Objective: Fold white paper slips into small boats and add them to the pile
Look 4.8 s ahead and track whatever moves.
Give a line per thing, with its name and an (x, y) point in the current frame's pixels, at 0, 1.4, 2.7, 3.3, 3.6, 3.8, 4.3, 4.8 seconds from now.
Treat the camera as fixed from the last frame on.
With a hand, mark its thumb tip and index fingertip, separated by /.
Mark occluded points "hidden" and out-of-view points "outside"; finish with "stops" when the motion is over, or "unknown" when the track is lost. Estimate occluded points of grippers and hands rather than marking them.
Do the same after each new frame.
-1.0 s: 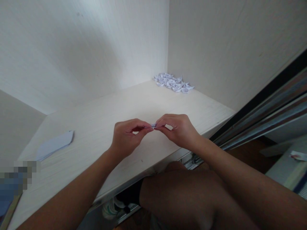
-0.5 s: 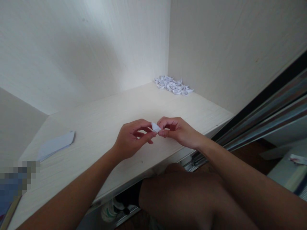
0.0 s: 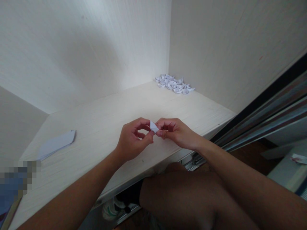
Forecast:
small white paper boat: (154, 127) (150, 135) (152, 134) (160, 132) (160, 116) (177, 103) (183, 95) hidden
left hand: (154, 132)/(154, 127) (147, 139)/(148, 138) (150, 137)/(153, 131) (158, 136)/(158, 130) (159, 118)/(163, 118) (174, 104)/(178, 105) (186, 96)/(185, 93) (174, 99)/(177, 93)
right hand: (154, 134)/(156, 134) (152, 134)/(150, 138) (155, 134)/(154, 138) (164, 136)/(165, 133) (167, 154)/(172, 149) (153, 173)/(160, 163) (145, 178)/(152, 163) (144, 178)/(155, 162)

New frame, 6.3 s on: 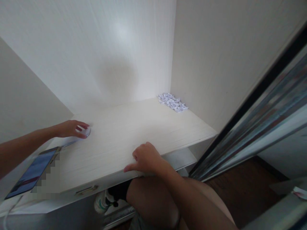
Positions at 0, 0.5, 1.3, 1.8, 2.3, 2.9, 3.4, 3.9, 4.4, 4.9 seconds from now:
white paper slip: (81, 133) (78, 133) (75, 134) (72, 133) (99, 116) (142, 126) (137, 128) (132, 128) (138, 128) (140, 129)
left hand: (87, 136)/(89, 129) (85, 135)/(87, 127) (76, 135)/(78, 131) (76, 136)/(78, 127) (102, 115)/(102, 115) (140, 125)/(136, 115) (138, 124)/(136, 119) (136, 123)/(136, 120) (139, 127)/(142, 124) (142, 129)/(141, 126)
right hand: (123, 172)/(138, 161) (124, 168)/(139, 160) (124, 166)/(139, 160) (124, 166)/(140, 160) (127, 147)/(134, 145) (149, 129)/(150, 133) (152, 132)/(147, 126) (145, 139)/(141, 137) (146, 131)/(146, 132) (146, 130)/(147, 132)

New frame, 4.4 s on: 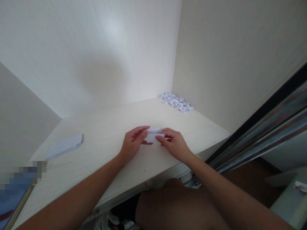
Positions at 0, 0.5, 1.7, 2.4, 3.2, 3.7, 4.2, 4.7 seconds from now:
white paper slip: (154, 135) (155, 136) (156, 138) (156, 139) (156, 139) (157, 138) (157, 139) (158, 143)
left hand: (149, 131)/(150, 128) (153, 134)/(150, 130) (154, 135)/(150, 132) (153, 135)/(150, 133) (153, 136)/(151, 133) (153, 136)/(150, 133) (154, 137)/(151, 133) (155, 140)/(153, 134)
right hand: (156, 136)/(155, 138) (157, 135)/(156, 137) (158, 133)/(160, 137) (160, 134)/(158, 132) (160, 135)/(158, 132) (160, 135)/(159, 132) (160, 136)/(159, 132) (158, 139)/(157, 138)

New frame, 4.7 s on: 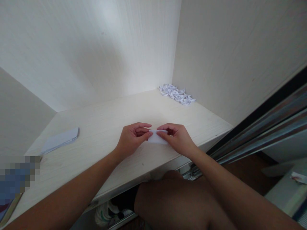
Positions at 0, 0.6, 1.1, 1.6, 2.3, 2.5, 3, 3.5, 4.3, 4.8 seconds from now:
white paper slip: (157, 137) (158, 144) (159, 136) (158, 136) (157, 141) (157, 144) (158, 148) (160, 147) (163, 150) (163, 145)
left hand: (154, 134)/(152, 127) (156, 136)/(153, 127) (156, 135)/(153, 128) (153, 130)/(149, 123) (153, 131)/(150, 125) (154, 133)/(152, 128) (156, 136)/(154, 131) (157, 137)/(155, 129) (160, 139)/(157, 131) (161, 145)/(158, 133)
right hand: (157, 132)/(156, 132) (155, 136)/(157, 140) (157, 130)/(158, 134) (157, 129)/(161, 132) (158, 130)/(160, 135) (157, 133)/(158, 138) (156, 136)/(157, 142) (157, 135)/(157, 140) (157, 135)/(156, 139) (159, 130)/(158, 135)

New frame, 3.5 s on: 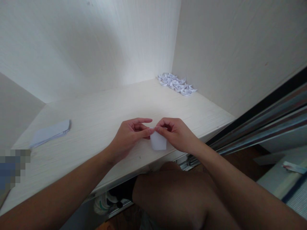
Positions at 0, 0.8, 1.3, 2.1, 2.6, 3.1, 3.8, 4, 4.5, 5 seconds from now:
white paper slip: (158, 140) (161, 143) (161, 137) (164, 132) (165, 134) (162, 130) (160, 129) (161, 129) (161, 127) (158, 127)
left hand: (155, 129)/(153, 121) (159, 131)/(155, 123) (159, 138)/(157, 125) (162, 140)/(159, 134) (162, 143)/(159, 131) (161, 139)/(158, 128) (159, 137)/(158, 126) (159, 137)/(158, 127) (158, 137)/(151, 129) (158, 132)/(154, 123)
right hand: (155, 127)/(155, 133) (155, 127)/(155, 132) (157, 122)/(157, 127) (159, 118)/(161, 124) (159, 123)/(160, 127) (162, 122)/(163, 127) (162, 122)/(163, 128) (163, 122)/(164, 128) (163, 119)/(165, 126) (159, 124)/(159, 124)

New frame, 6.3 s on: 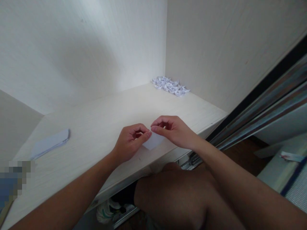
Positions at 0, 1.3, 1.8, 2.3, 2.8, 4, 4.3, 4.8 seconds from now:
white paper slip: (153, 140) (152, 128) (144, 129) (143, 128) (142, 125) (145, 124) (147, 126) (147, 128)
left hand: (152, 132)/(150, 137) (148, 123)/(146, 125) (147, 124)/(145, 122) (146, 122)/(145, 121) (146, 122)/(144, 117) (149, 125)/(148, 121) stops
right hand: (151, 127)/(152, 130) (154, 120)/(159, 125) (154, 125)/(148, 122) (150, 130)/(144, 129) (149, 128)/(147, 130) (145, 125)/(151, 127) stops

